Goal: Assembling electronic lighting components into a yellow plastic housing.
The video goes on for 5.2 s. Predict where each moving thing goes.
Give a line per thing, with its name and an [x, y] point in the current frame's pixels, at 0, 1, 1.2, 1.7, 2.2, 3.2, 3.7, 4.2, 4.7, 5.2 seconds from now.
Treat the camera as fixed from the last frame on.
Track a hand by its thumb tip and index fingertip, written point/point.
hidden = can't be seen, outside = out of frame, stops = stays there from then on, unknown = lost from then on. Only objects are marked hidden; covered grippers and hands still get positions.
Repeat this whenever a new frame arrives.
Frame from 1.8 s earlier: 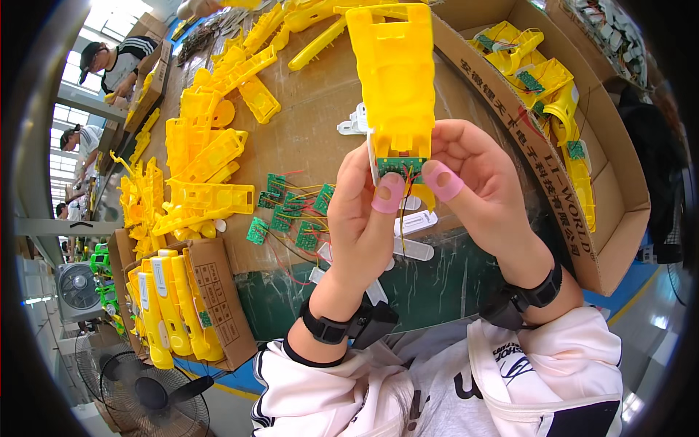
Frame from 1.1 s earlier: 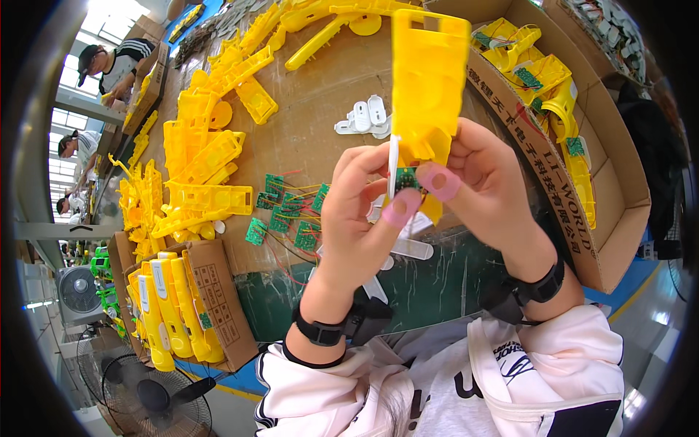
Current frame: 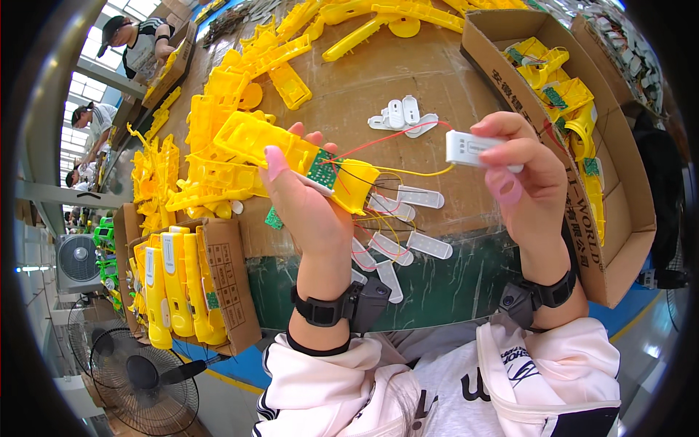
yellow plastic housing: [293, 160] [428, 175] [431, 182] [440, 193] [438, 195] [430, 147] [584, 114] [566, 99] stops
yellow plastic housing: [227, 178] [227, 178] [227, 178] [227, 178] [227, 178] [227, 178] [227, 178] [227, 178] [226, 167] [148, 139]
green wired circuit board: [323, 170] [422, 225] [423, 230] [425, 243] [429, 224] [439, 182] [508, 136] [557, 102] stops
white wired LED module: [481, 151] [471, 121] [471, 124] [441, 141] [432, 157] hidden hidden hidden hidden hidden
left hand: [260, 155]/[273, 133] [425, 197]/[442, 154] [428, 204]/[449, 157] [428, 224]/[458, 176] [454, 212]/[442, 174] [486, 174]/[469, 115] [605, 153]/[599, 76] [253, 154]/[249, 140] [252, 177]/[243, 148] [139, 146]/[110, 138]
right hand: [478, 187]/[476, 156] [498, 133]/[484, 117] [494, 140]/[496, 128] [482, 143]/[481, 130] [478, 152]/[480, 143] [501, 303]/[512, 294] [557, 274]/[573, 264] [542, 225]/[540, 212] [593, 126]/[571, 100] [580, 158]/[594, 121]

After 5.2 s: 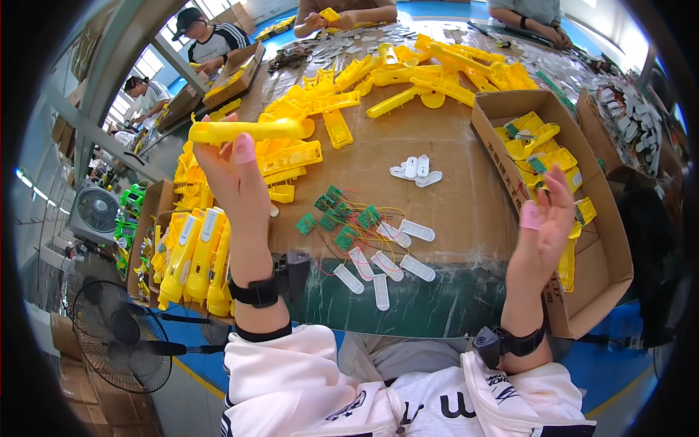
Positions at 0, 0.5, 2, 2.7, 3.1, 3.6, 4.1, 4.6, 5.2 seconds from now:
yellow plastic housing: [249, 131] [364, 201] [359, 191] [381, 194] [390, 195] [391, 194] [397, 196] [392, 193] [310, 189]
white oval switch cover: hidden hidden [429, 167] [423, 211] [410, 214] [408, 217] [409, 218] [400, 215] [297, 190]
left hand: [243, 132]/[214, 117] [338, 174]/[361, 165] [344, 178]/[367, 168] [366, 184]/[391, 182] [388, 200]/[377, 168] [387, 199]/[376, 167] [401, 210]/[387, 170] [397, 199]/[395, 171] [290, 197]/[308, 156]
right hand: [533, 201]/[550, 175] [425, 177]/[424, 152] [430, 173]/[428, 157] [435, 211]/[434, 196] [416, 222]/[421, 214] [416, 228]/[411, 205] [415, 228]/[413, 210] [410, 228]/[406, 203] [434, 213]/[436, 231]

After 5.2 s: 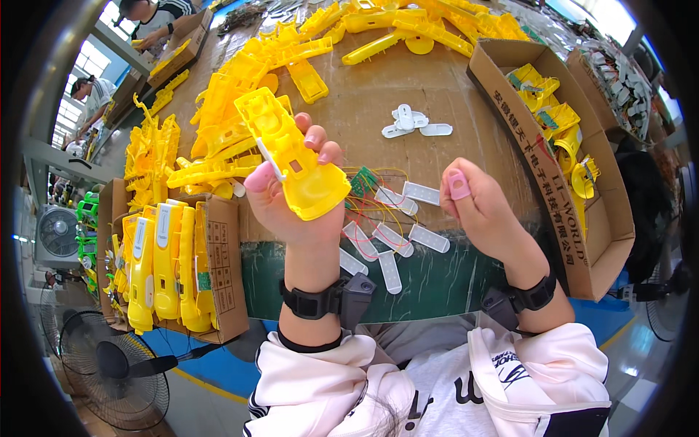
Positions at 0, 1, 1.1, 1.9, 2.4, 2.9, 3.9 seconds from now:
yellow plastic housing: [289, 155] [272, 159] [273, 159] [406, 162] [362, 152] [363, 154] [371, 165]
white oval switch cover: [270, 160] [251, 169] [252, 168] [393, 179] [375, 185] [384, 194] [378, 189]
green wired circuit board: [364, 181] [364, 181] [364, 181] [457, 200] [439, 159] [447, 164] [439, 161]
white wired LED module: [422, 193] [422, 193] [420, 199] [406, 259] [431, 233] [429, 236] [429, 240]
left hand: [263, 170]/[280, 111] [214, 172]/[251, 116] [215, 169]/[253, 116] [434, 187]/[419, 137] [421, 177]/[387, 137] [427, 183]/[389, 143] [420, 178]/[391, 150]
right hand: [452, 173]/[451, 195] [409, 190]/[410, 176] [384, 183]/[381, 167] [463, 191]/[461, 186] [466, 163]/[459, 142] [464, 161]/[465, 136] [467, 155]/[452, 151]

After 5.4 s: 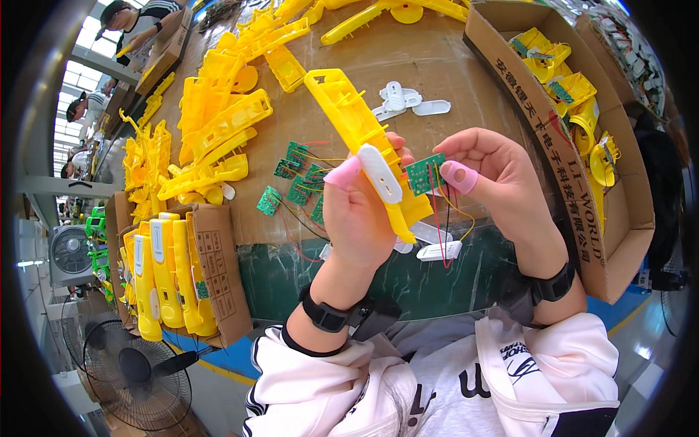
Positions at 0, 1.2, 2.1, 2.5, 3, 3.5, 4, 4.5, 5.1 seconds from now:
yellow plastic housing: [366, 147] [401, 129] [388, 127] [398, 134] [391, 130] [427, 103] [440, 106] [465, 110] [477, 118]
white oval switch cover: [380, 174] [398, 180] [382, 181] [390, 190] [388, 191] [398, 152] [404, 159] [419, 159] [420, 166]
green wired circuit board: [427, 174] [418, 188] [418, 187] [421, 197] [416, 195] [422, 167] [422, 172] [427, 171] hidden
left hand: [346, 156]/[381, 127] [376, 154]/[396, 108] [417, 181]/[387, 116] [428, 189]/[410, 137] [424, 187]/[406, 134] [413, 174]/[409, 135] [419, 177]/[411, 137] [426, 180]/[427, 139] [427, 180]/[430, 144]
right hand: [450, 168]/[436, 152] [437, 186]/[442, 170] [443, 175]/[428, 163] [446, 183]/[435, 172] [435, 179]/[430, 170] [440, 171]/[436, 140] [437, 174]/[441, 144] [444, 170]/[453, 125] [443, 179]/[464, 136]

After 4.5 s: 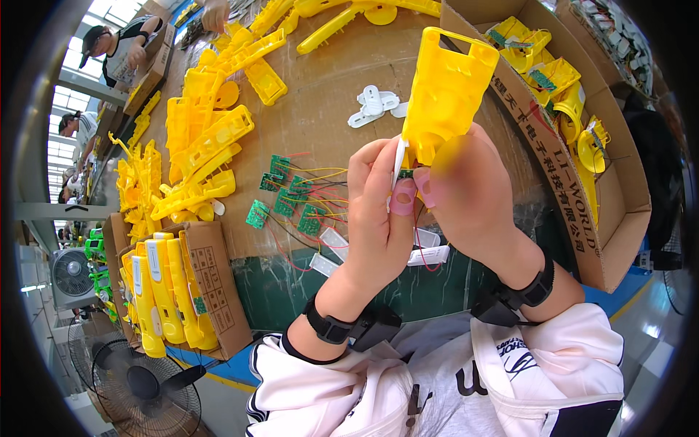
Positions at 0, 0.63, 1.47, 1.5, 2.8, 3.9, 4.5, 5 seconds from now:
yellow plastic housing: [441, 109] [454, 115] [457, 113] [457, 113] [360, 172] [379, 179] [392, 179] [418, 190]
white oval switch cover: [398, 163] [399, 170] [403, 168] [403, 168] [358, 223] [372, 214] [378, 225] [394, 245]
green wired circuit board: [406, 175] hidden hidden hidden [383, 216] [392, 218] [398, 230] [407, 241]
white wired LED module: [428, 256] [428, 260] [430, 260] [430, 260] [424, 264] [484, 130] [438, 119] [412, 129]
left hand: [407, 183]/[404, 142] [407, 183]/[407, 147] [405, 188]/[406, 151] [405, 188]/[405, 151] [308, 156]/[352, 117] [358, 184]/[384, 134] [386, 191]/[406, 132] [413, 208]/[432, 154]
right hand: [422, 173]/[430, 126] [423, 182]/[441, 136] [422, 182]/[439, 139] [422, 183]/[440, 140] [411, 207]/[375, 175] [503, 142]/[469, 98] [488, 139]/[448, 103] [461, 139]/[462, 121]

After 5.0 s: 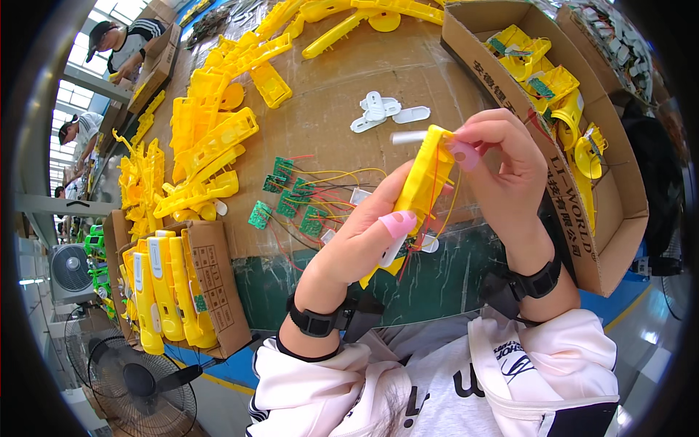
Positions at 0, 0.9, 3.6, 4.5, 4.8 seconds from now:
yellow plastic housing: [417, 197] [409, 200] [585, 149] stops
left hand: [412, 212]/[431, 161] [412, 205]/[417, 199] unknown
right hand: [460, 146]/[461, 129] [450, 152]/[458, 146] unknown

